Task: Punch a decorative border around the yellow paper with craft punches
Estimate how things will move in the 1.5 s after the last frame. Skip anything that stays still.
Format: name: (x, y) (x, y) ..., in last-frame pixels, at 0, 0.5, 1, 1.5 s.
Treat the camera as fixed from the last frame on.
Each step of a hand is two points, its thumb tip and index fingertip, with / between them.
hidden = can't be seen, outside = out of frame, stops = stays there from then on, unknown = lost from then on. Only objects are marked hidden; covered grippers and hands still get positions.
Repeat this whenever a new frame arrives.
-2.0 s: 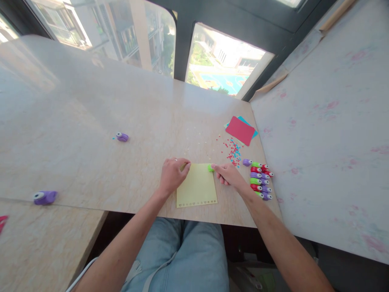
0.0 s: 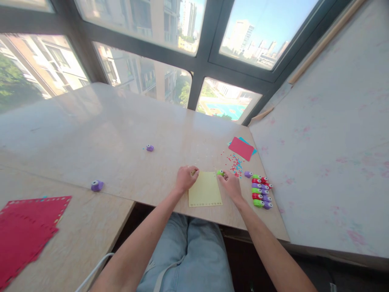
green craft punch: (220, 173) (166, 156) (145, 155) (146, 152)
right hand: (220, 175)/(220, 173) (169, 160)/(169, 158) (148, 159)/(149, 155) (173, 159)/(172, 160)

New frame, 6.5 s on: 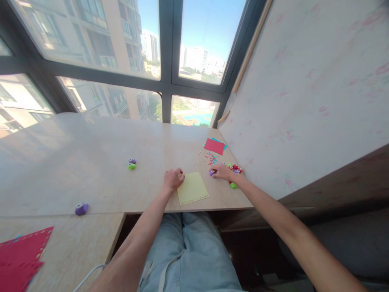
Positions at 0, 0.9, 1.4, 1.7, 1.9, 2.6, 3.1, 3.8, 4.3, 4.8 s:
purple craft punch: (212, 172) (203, 173) (201, 173) stops
right hand: (214, 176)/(210, 174) (204, 175)/(202, 171) (201, 175)/(199, 172) stops

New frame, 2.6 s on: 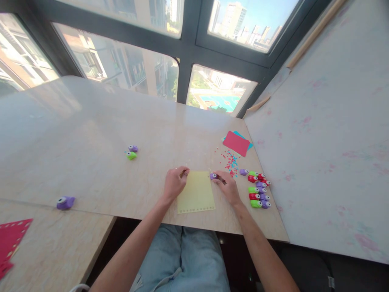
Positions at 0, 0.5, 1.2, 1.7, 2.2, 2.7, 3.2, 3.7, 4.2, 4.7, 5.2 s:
purple craft punch: (213, 176) (213, 177) (213, 177) (212, 177) (212, 178) (212, 178) (211, 179) stops
right hand: (215, 178)/(213, 173) (214, 179)/(212, 174) (214, 179)/(212, 174) (213, 180)/(212, 174) (213, 181)/(212, 175) stops

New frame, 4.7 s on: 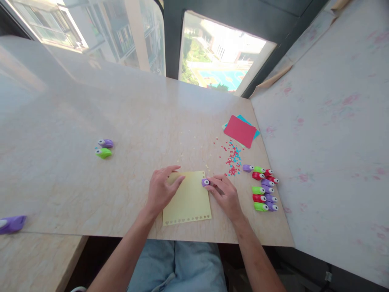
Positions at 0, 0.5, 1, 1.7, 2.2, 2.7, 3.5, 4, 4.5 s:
right hand: (209, 186)/(206, 179) (208, 186)/(206, 178) (209, 187)/(206, 180) (208, 186)/(206, 179) (208, 186)/(207, 178) (215, 180)/(218, 189) (205, 181)/(215, 193) (205, 181)/(216, 193) (207, 181)/(219, 192)

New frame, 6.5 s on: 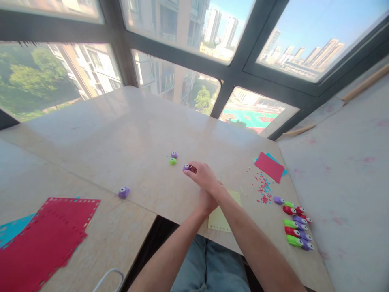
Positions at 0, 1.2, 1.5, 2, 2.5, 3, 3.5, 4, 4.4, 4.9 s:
purple craft punch: (187, 168) (170, 165) stops
red craft punch: (292, 232) (292, 232) (292, 232) (292, 232) (292, 232) (292, 232) (291, 229) (293, 229) (276, 226) (268, 220)
right hand: (185, 171)/(187, 172) (226, 196)/(224, 191) (273, 223)/(274, 217) (281, 227)/(286, 220) (286, 226)/(302, 225) (283, 225)/(292, 219) (280, 223)/(290, 217) (287, 228)/(302, 227) (282, 226)/(277, 220) (269, 219)/(268, 212)

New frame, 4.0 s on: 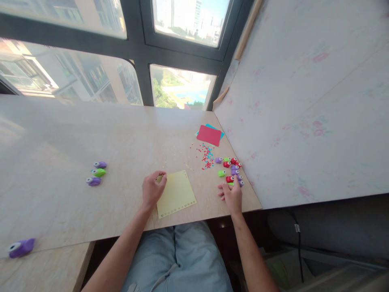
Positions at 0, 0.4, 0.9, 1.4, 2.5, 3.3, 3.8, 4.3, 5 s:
red craft punch: (230, 179) (218, 184) (210, 184) (197, 174) (190, 170) (189, 171) (188, 173) (188, 173) (187, 176)
right hand: (223, 182)/(236, 175) (219, 183)/(219, 178) (209, 182)/(210, 177) (197, 176)/(194, 170) (191, 171)/(187, 169) (191, 173)/(186, 170) (190, 175)/(186, 171) (190, 174)/(186, 171) (189, 180)/(186, 174)

